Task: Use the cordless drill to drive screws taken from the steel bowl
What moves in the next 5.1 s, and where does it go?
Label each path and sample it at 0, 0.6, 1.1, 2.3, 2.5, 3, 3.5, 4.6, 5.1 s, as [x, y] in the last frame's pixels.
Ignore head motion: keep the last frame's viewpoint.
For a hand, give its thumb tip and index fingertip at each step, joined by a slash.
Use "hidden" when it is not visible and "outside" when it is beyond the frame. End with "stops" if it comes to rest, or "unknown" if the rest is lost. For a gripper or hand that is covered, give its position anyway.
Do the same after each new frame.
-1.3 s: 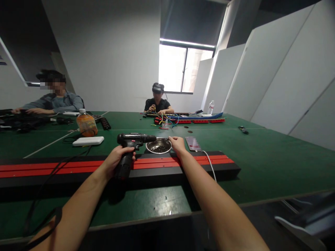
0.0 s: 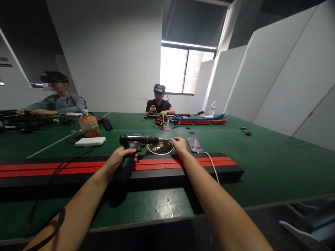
black cordless drill: [131, 145] [131, 146] [131, 146] [132, 143] [132, 143] [131, 143] [125, 137] [142, 130] [155, 128]
small screw: [170, 140] [170, 141] [170, 140] [171, 139] [171, 139] [171, 139] [170, 142] [169, 155] [169, 155]
left hand: [138, 151]/[136, 153] [137, 151]/[135, 152] [137, 152]/[136, 153] [137, 149]/[134, 150] [137, 149]/[134, 150] [136, 148]/[134, 151] [128, 145]/[125, 145] [127, 136]/[135, 123] unknown

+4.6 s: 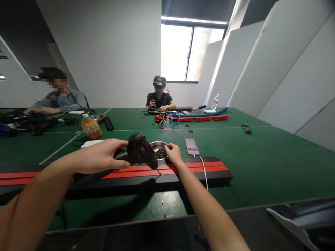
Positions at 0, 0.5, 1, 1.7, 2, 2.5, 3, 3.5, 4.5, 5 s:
black cordless drill: [137, 151] [148, 148] [159, 145] [149, 149] [125, 146] [124, 152] [126, 155] [126, 156] [124, 153] [142, 146]
small screw: hidden hidden hidden hidden hidden [166, 143] [165, 143] [165, 144] [162, 170] [158, 172]

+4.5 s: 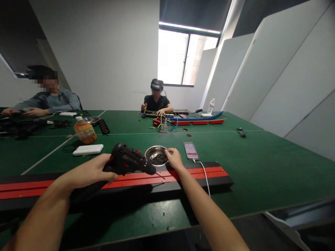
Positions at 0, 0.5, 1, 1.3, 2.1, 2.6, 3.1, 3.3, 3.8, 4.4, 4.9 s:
black cordless drill: [123, 161] [143, 154] [160, 148] [159, 149] [116, 149] [121, 161] [119, 163] [120, 163] stops
left hand: [119, 175]/[123, 165] [135, 164]/[133, 160] [148, 146]/[151, 145] [145, 149]/[149, 148] [127, 156]/[123, 159] [129, 166]/[127, 169] [127, 169]/[126, 172] [127, 170]/[126, 172] stops

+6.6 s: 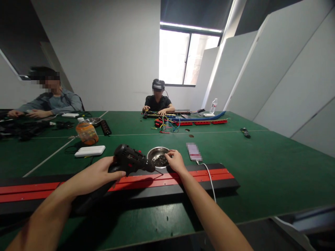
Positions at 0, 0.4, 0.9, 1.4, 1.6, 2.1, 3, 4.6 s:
black cordless drill: [125, 161] [154, 148] [158, 147] [154, 147] [147, 147] [119, 157] [128, 164] [129, 164]
left hand: [125, 174]/[126, 164] [147, 152]/[147, 143] [148, 147]/[150, 143] [144, 149]/[145, 144] [140, 153]/[140, 145] [126, 166]/[123, 163] [135, 169]/[134, 173] [136, 171]/[135, 175]
right hand: [166, 154]/[165, 157] [168, 157]/[167, 157] [158, 165]/[162, 159] [160, 165]/[162, 161] [160, 166]/[162, 163] [164, 158]/[164, 160] [169, 150]/[168, 152] [168, 150]/[168, 153]

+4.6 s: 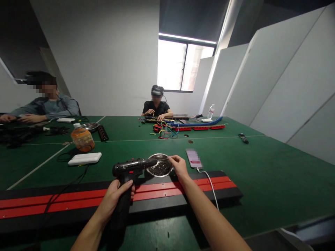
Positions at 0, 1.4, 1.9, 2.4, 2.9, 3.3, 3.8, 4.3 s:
black cordless drill: [127, 174] [162, 161] [163, 162] [150, 169] [119, 167] [121, 168] [123, 173] [123, 175]
small screw: [168, 158] [167, 198] [167, 197] hidden hidden hidden hidden hidden
left hand: [134, 182]/[133, 186] [149, 164]/[150, 159] [147, 165]/[150, 162] [139, 177]/[143, 169] [130, 177]/[125, 170] [131, 173]/[128, 179] [131, 179]/[130, 186] [132, 180]/[130, 185]

